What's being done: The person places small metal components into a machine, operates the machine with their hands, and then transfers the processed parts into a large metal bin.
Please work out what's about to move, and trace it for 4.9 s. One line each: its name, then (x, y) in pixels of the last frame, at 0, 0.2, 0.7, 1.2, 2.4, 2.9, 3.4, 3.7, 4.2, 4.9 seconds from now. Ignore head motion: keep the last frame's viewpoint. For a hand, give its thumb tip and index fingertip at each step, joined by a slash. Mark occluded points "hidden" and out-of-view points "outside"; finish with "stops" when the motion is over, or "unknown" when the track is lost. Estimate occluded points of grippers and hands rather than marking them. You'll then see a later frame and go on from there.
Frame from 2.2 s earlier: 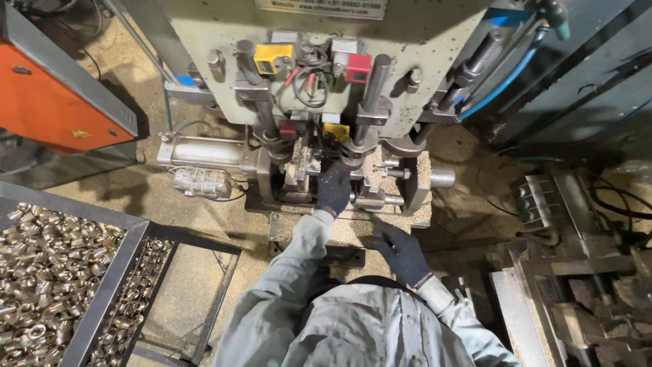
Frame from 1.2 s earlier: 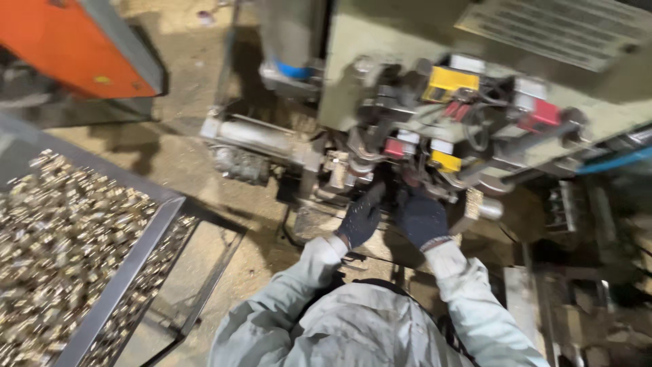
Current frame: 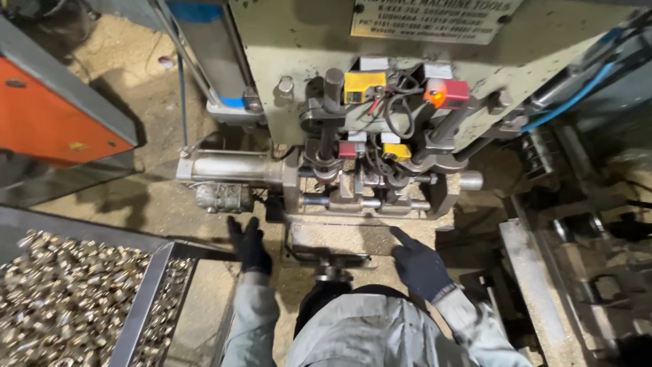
small brass fitting: hidden hidden hidden hidden hidden hidden hidden (512, 296) (526, 308) (526, 308)
left hand: (254, 221)/(231, 215) (296, 225)/(283, 213) (347, 236)/(346, 230) (434, 281)/(436, 277) (562, 301)/(555, 291) (535, 291)/(528, 282) (528, 294)/(521, 285) (514, 305)/(508, 297) (549, 329)/(544, 321) (590, 366)/(601, 356)
right hand: (398, 260)/(393, 253) (414, 283)/(411, 271) (437, 299)/(434, 286) (510, 348)/(518, 337) outside outside outside outside outside outside

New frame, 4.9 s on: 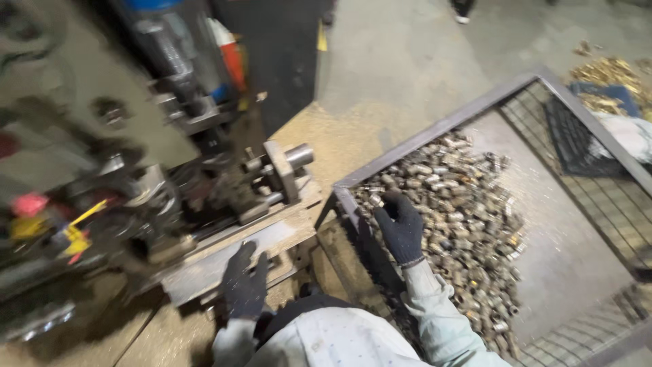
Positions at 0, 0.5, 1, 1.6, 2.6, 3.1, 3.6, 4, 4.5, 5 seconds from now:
small brass fitting: (247, 257) (247, 257) (247, 257) (247, 257) (247, 257) (247, 257) (247, 257) (247, 257) (239, 237) (244, 236)
small brass fitting: (376, 200) (264, 251) hidden hidden hidden hidden hidden hidden hidden hidden
left hand: (265, 257)/(255, 245) (260, 265)/(255, 248) (220, 243)/(222, 241) (234, 222)/(229, 212) (229, 236)/(220, 227) (101, 324)/(83, 333) (104, 317)/(81, 327) (108, 315)/(84, 323) (245, 243)/(233, 236) (250, 237)/(237, 227)
right hand: (375, 207)/(383, 198) (267, 258)/(272, 245) (243, 276)/(244, 259) (270, 268)/(273, 254) (228, 220)/(226, 208) (235, 211)/(234, 203) (209, 202)/(207, 191) (260, 203)/(274, 169) (308, 197)/(312, 176) (300, 204)/(301, 187)

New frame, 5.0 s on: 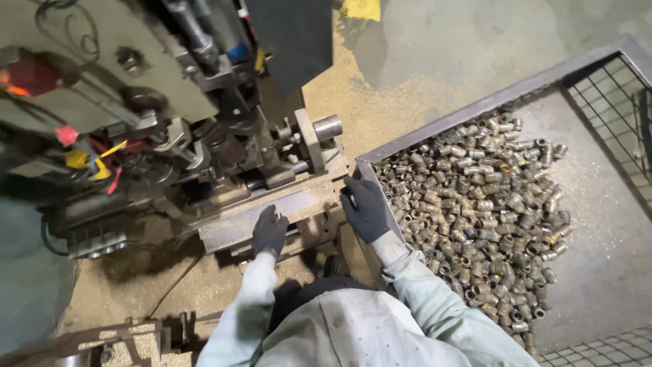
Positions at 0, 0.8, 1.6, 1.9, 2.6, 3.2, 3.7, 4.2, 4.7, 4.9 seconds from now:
small brass fitting: (278, 216) (222, 354) outside outside outside outside outside outside outside hidden
left hand: (285, 218)/(272, 206) (233, 337)/(229, 322) outside outside outside outside outside outside outside outside
right hand: (345, 196)/(349, 179) (256, 322)/(239, 294) outside outside outside outside outside outside outside outside

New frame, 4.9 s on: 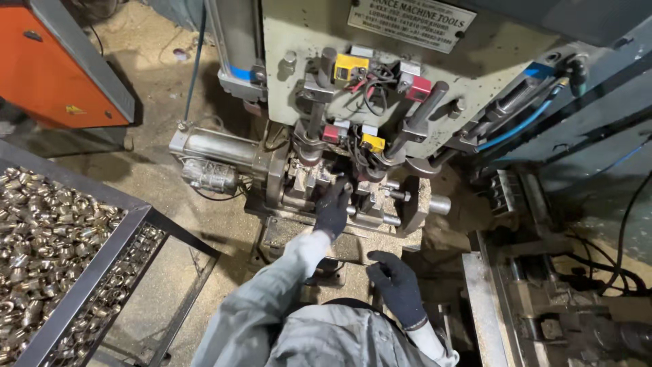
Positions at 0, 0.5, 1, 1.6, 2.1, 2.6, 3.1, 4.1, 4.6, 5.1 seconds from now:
left hand: (350, 194)/(346, 182) (357, 183)/(355, 177) (350, 198)/(357, 176) (346, 208)/(350, 183) (245, 206)/(227, 196) (246, 213)/(218, 199) (304, 220)/(301, 202) (307, 208)/(304, 204) (241, 203)/(244, 190) (270, 219)/(270, 215)
right hand: (370, 271)/(371, 257) (382, 273)/(382, 261) (357, 215)/(361, 204) (357, 209)/(361, 199) (351, 207)/(358, 193) (352, 216)/(359, 197) (349, 273)/(350, 260) (363, 275)/(364, 269) (352, 280)/(352, 270) (331, 279)/(329, 268)

